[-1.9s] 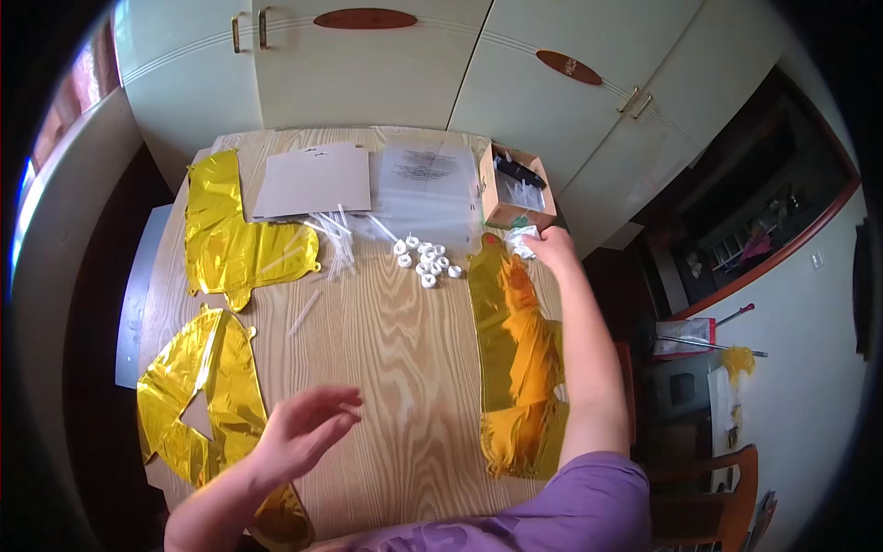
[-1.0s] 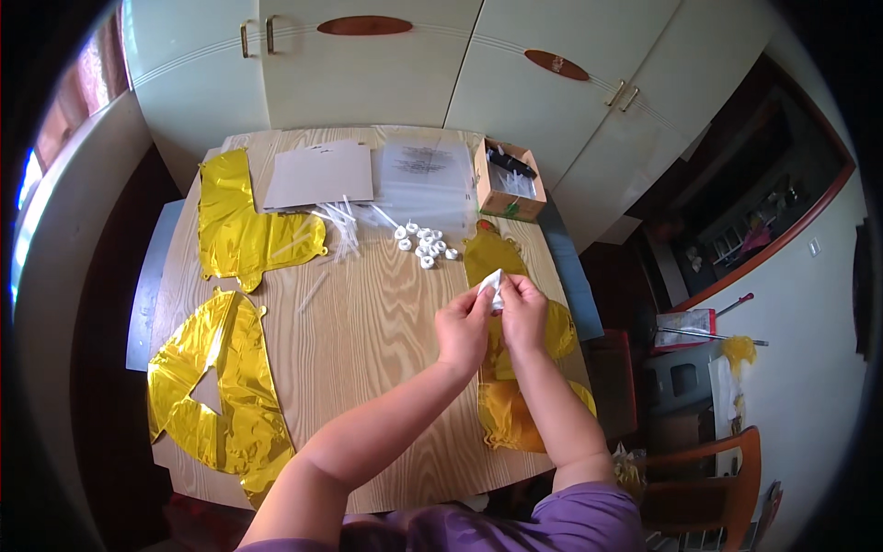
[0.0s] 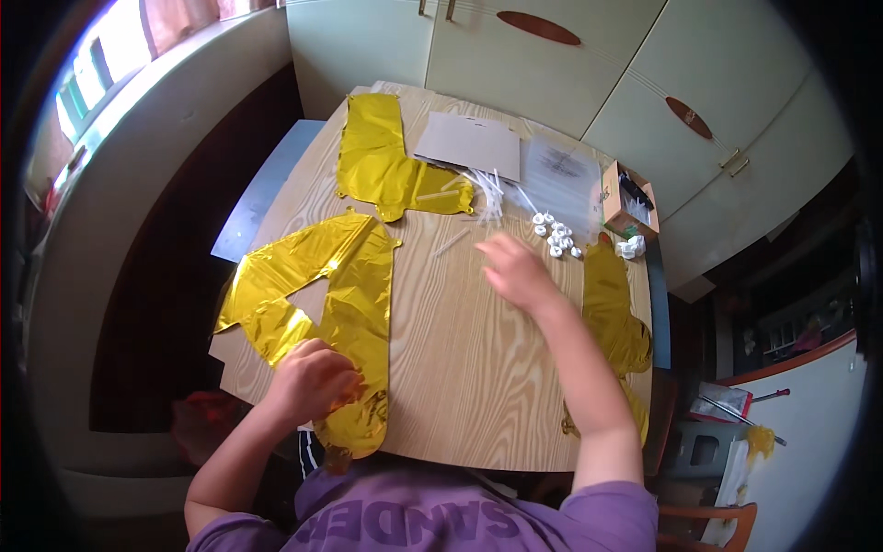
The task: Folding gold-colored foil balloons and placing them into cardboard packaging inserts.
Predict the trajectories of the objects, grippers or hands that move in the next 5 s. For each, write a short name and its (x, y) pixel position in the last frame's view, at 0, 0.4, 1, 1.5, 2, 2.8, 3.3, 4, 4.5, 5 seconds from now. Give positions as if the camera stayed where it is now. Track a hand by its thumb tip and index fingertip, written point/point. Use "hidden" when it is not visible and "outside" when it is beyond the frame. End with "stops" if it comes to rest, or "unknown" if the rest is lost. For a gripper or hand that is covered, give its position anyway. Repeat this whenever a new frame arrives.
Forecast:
clear plastic straw: (453, 243) (481, 219) (455, 182) hidden hidden hidden hidden hidden hidden hidden
gold foil letter A balloon: (335, 280) (335, 280) (335, 280) (334, 287) (335, 293) (313, 274) (266, 258) (116, 273) (401, 304) (451, 279)
left hand: (351, 380)/(345, 371) (354, 388)/(352, 373) (354, 387)/(355, 368) (350, 395)/(342, 384) (341, 363)/(341, 363) (345, 324)/(344, 285) (201, 229)/(215, 232) (73, 237)/(83, 229) (474, 351)/(473, 314) (397, 286)/(395, 241)
right hand: (487, 264)/(482, 251) (493, 217)/(500, 211) (480, 207)/(474, 208) (436, 279)/(440, 280) (363, 407)/(361, 390) (361, 353)/(359, 321) (351, 318)/(355, 283) (361, 312)/(366, 277) (490, 357)/(486, 336) (478, 322)/(484, 311)

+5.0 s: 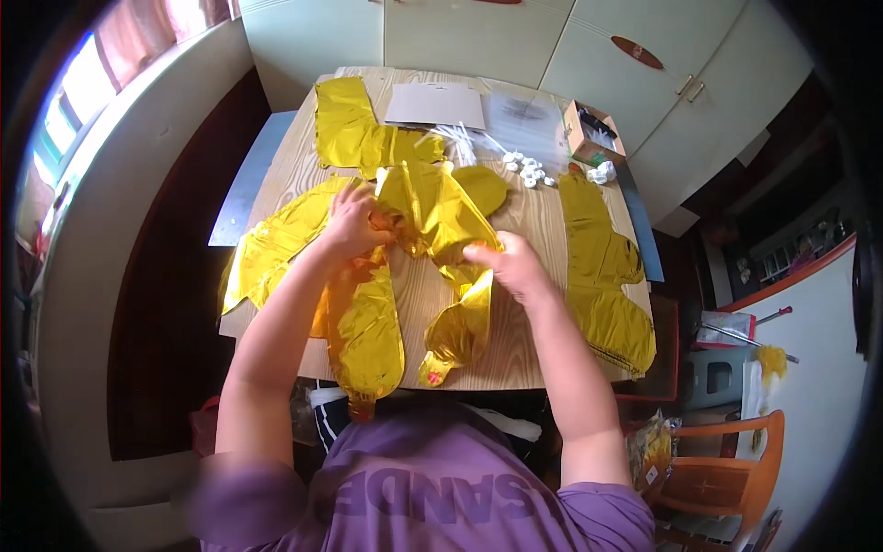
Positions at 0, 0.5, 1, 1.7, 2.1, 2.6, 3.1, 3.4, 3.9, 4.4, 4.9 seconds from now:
gold foil letter A balloon: (435, 221) (457, 264) (467, 287) (431, 250) stops
gold foil letter E balloon: (602, 269) (602, 269) (602, 269) (592, 270) (595, 267) (601, 258) (614, 254) (723, 337) (765, 365) (723, 344) (749, 352)
left hand: (386, 239)/(377, 201) (428, 171)/(398, 181) (430, 285)/(443, 248) (446, 300)/(453, 256) (557, 261)/(565, 246) (584, 258)/(574, 234) (585, 238)/(577, 208) (578, 238)/(576, 209) (603, 222)/(592, 218) (592, 241)/(583, 228) (568, 321)/(587, 290)
right hand: (467, 247)/(471, 242) (545, 247)/(537, 250) (520, 305)/(521, 283) (572, 256)/(584, 254) (579, 251)/(583, 253) (631, 250)/(629, 256) (659, 250)/(654, 251) (749, 376)/(752, 357) (775, 406)/(777, 385) (747, 394)/(749, 369) (767, 406)/(772, 378)

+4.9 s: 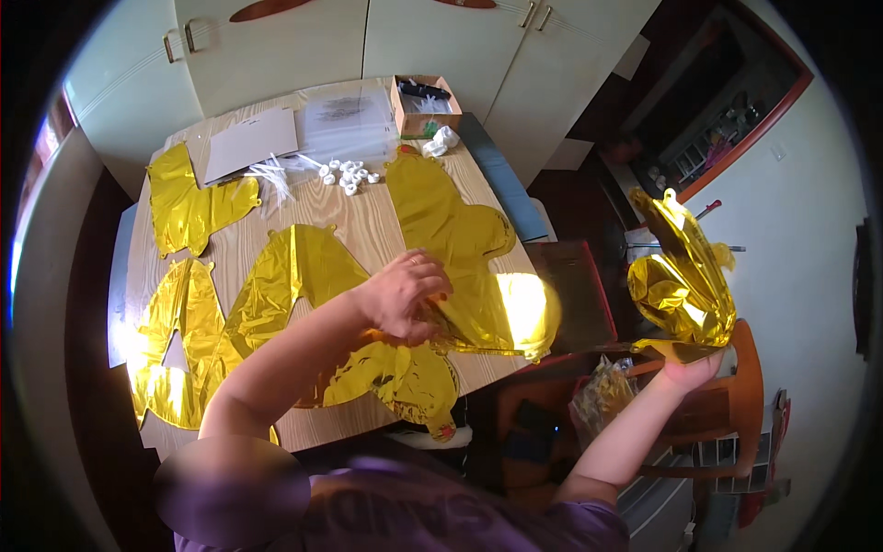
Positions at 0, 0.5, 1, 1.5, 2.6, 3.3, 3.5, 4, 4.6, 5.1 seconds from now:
gold foil letter E balloon: (680, 283) (585, 267) (330, 334) (320, 322) stops
gold foil letter E balloon: (455, 262) (473, 242) stops
left hand: (433, 326)/(447, 284) (441, 291)/(435, 248) (263, 379)/(260, 338) (274, 390)/(271, 354) (217, 259)/(215, 248) (214, 257)/(217, 250) (211, 258)/(215, 249) (206, 247)/(206, 246) (198, 231)/(195, 224) (211, 251)/(213, 242)
right hand: (722, 338)/(719, 306) (631, 244)/(620, 235) (285, 302)/(298, 305) (327, 303)/(331, 262) (278, 218)/(273, 202) (277, 194)/(270, 197) (278, 192)/(271, 190) (242, 231)/(235, 226) (221, 235)/(216, 228) (226, 233)/(219, 221)

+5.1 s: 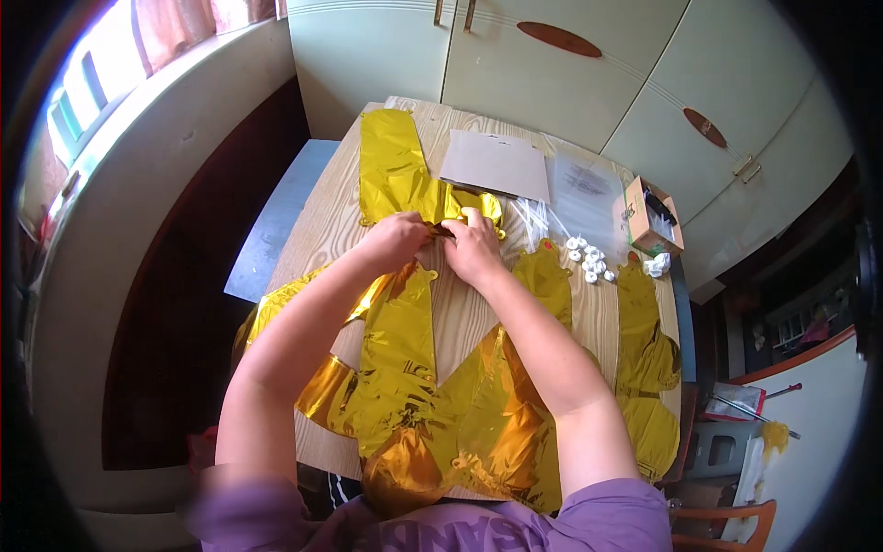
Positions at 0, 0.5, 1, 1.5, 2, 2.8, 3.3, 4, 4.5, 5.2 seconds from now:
gold foil letter L balloon: (407, 190) (412, 186) (409, 183) (331, 135) (164, 122) (616, 339) (544, 432) (525, 449) (526, 421) (520, 439)
left hand: (420, 247)/(425, 239) (410, 209)/(406, 196) (411, 196)/(405, 201) (289, 136)/(292, 140) (160, 105)/(168, 109) (482, 450)/(515, 425) (471, 477)/(478, 453) (486, 385)/(491, 357) (508, 292)/(503, 278) (472, 428)/(487, 394)
right hand: (447, 240)/(443, 223) (471, 230)/(476, 220) (443, 222)/(445, 217) (403, 245)/(417, 208) (410, 225)/(425, 192) (666, 253)/(671, 263) (565, 490)/(564, 479) (543, 491)/(545, 479) (535, 492)/(534, 478) (531, 507)/(532, 493)

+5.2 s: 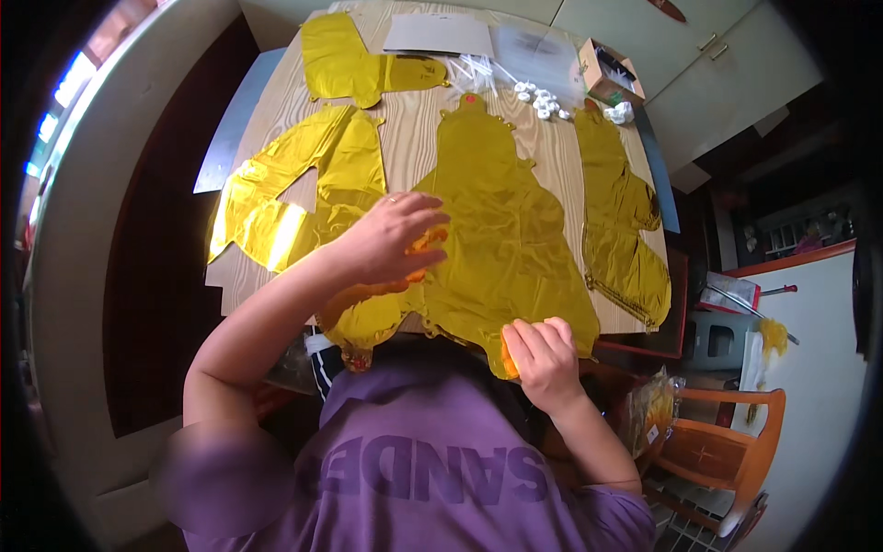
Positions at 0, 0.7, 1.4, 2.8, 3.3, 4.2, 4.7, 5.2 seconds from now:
gold foil letter A balloon: (386, 306) (386, 306) (386, 306) (421, 208) (429, 213) stops
gold foil letter L balloon: (476, 241) (483, 259) (481, 259) (497, 266) (493, 267) (478, 252) stops
left hand: (434, 255)/(443, 218) (438, 286)/(455, 239) (442, 290)/(455, 239) (460, 279)/(482, 246) (457, 284)/(483, 244) (462, 272)/(483, 246) (501, 287)/(529, 260) (494, 285)/(523, 257)
right hand: (514, 345)/(511, 327) (542, 356)/(521, 357) (552, 330)/(532, 339) (500, 357)/(509, 321) (516, 318)/(518, 285) (514, 310)/(516, 275) (513, 313)/(513, 277) (524, 337)/(514, 316)

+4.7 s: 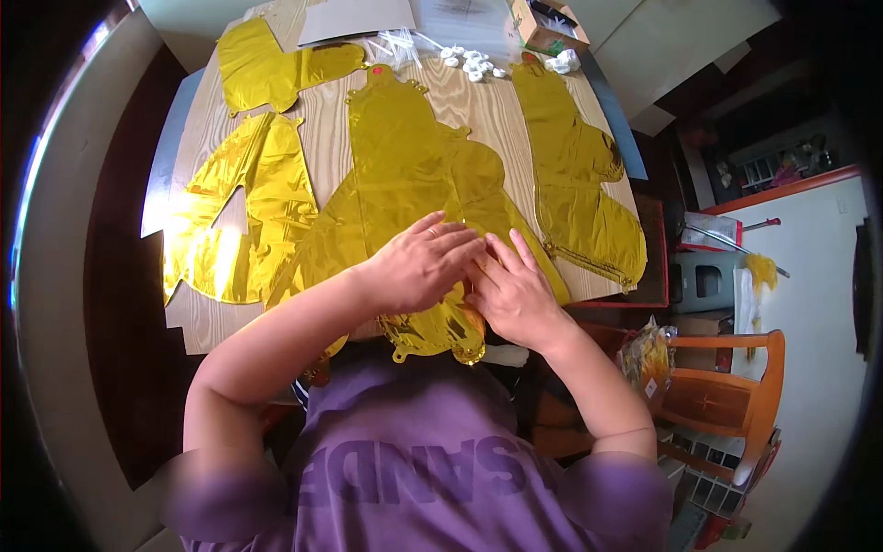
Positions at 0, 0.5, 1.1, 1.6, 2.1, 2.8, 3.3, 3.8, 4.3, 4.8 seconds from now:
gold foil letter E balloon: (476, 179) (476, 179) (476, 179) (467, 171) (440, 183) (440, 189) (432, 194) stops
left hand: (451, 272)/(477, 238) (445, 270)/(471, 235) (433, 246)/(449, 201) (408, 233)/(415, 195) (413, 232)/(417, 195) (406, 227)/(417, 191) (379, 211)/(389, 181) (336, 272)/(338, 231) (336, 279)/(328, 237) (409, 250)/(412, 194)
right hand: (471, 296)/(464, 258) (487, 320)/(471, 300) (489, 330)/(475, 311) (483, 155)/(502, 149) (446, 169)/(445, 149) (456, 190)/(445, 160) (452, 196)/(439, 154) (463, 202)/(455, 156) (456, 204)/(448, 157) (458, 200)/(454, 149)

